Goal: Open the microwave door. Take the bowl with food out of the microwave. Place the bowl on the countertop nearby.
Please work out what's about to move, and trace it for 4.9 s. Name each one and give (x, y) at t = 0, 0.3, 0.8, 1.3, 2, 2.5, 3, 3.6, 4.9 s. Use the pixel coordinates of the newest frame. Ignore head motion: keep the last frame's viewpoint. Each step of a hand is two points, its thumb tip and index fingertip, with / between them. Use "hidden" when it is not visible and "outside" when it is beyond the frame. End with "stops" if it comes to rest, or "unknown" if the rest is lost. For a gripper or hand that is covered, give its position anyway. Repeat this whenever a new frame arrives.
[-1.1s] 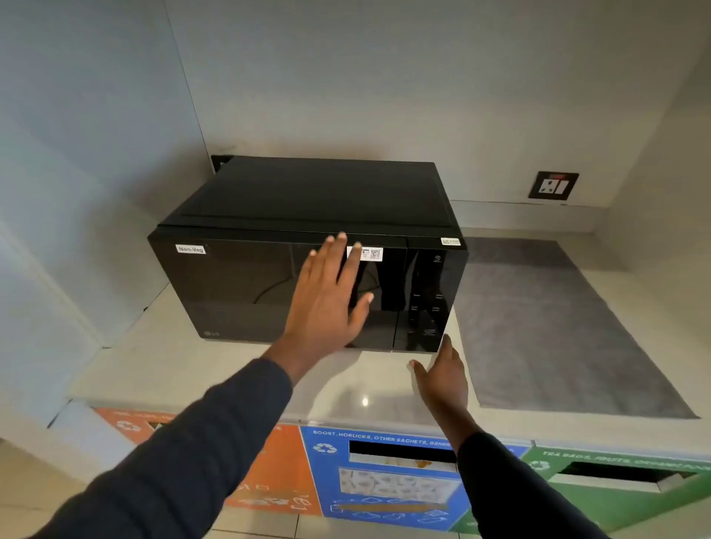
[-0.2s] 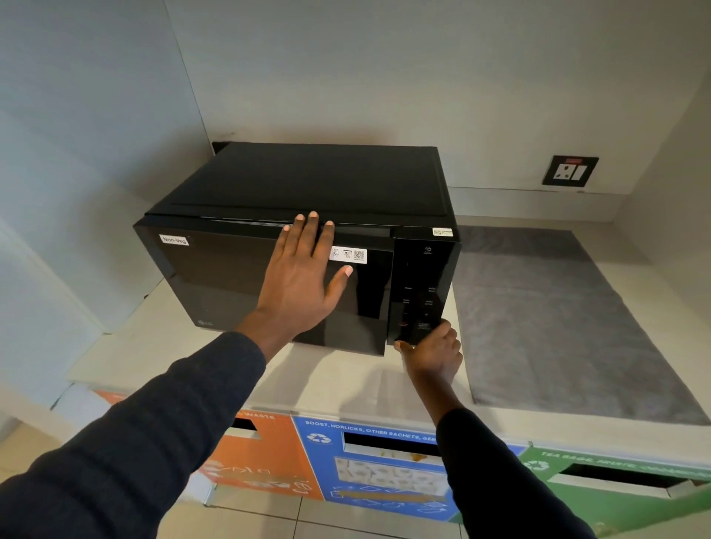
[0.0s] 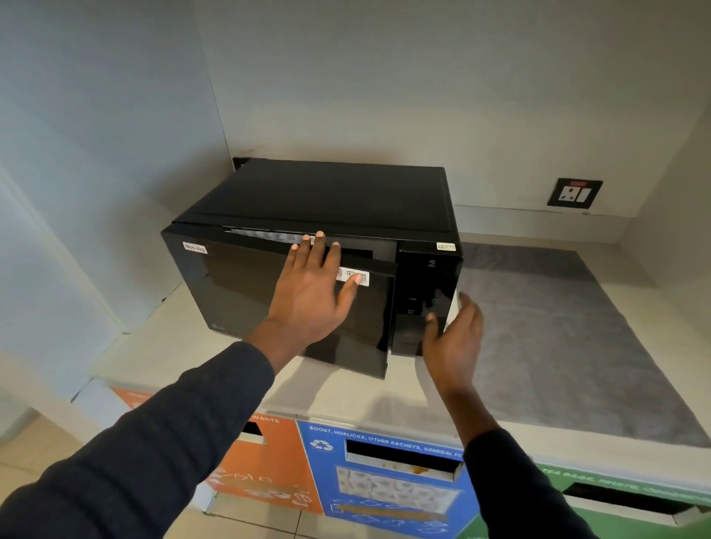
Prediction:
black microwave door: (283, 300) (269, 319) hidden hidden (138, 319) stops
glass bowl of orange food: hidden hidden (312, 268) (312, 268) (312, 268) (312, 268) (312, 271) (309, 289) (559, 353)
left hand: (352, 275)/(331, 252) (347, 272)/(314, 276) unknown
right hand: (432, 310)/(464, 290) (385, 266)/(401, 225) (358, 291)/(379, 231) (352, 294)/(377, 231) (301, 307)/(335, 266) (331, 288)/(343, 281) (331, 255)/(331, 258) (328, 282)/(321, 277) (575, 372)/(587, 356)

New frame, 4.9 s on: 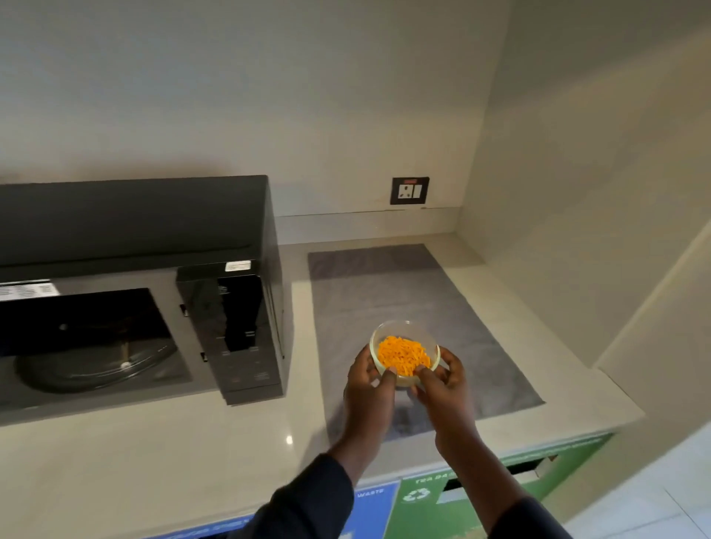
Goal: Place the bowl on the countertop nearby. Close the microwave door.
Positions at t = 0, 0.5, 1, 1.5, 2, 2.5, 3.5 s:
black microwave door: outside outside outside outside outside outside (98, 363)
glass bowl of orange food: (404, 353) (413, 327) (409, 331) (402, 335) stops
left hand: (391, 378)/(384, 347) (402, 338)/(397, 321) (397, 347)/(384, 327) (186, 313)/(190, 294) outside outside (38, 311)/(41, 257)
right hand: (419, 370)/(428, 350) (423, 337)/(431, 325) (409, 353)/(430, 332) (205, 331)/(223, 271) (164, 346)/(182, 278) (149, 346)/(174, 261) (115, 322)/(183, 260)

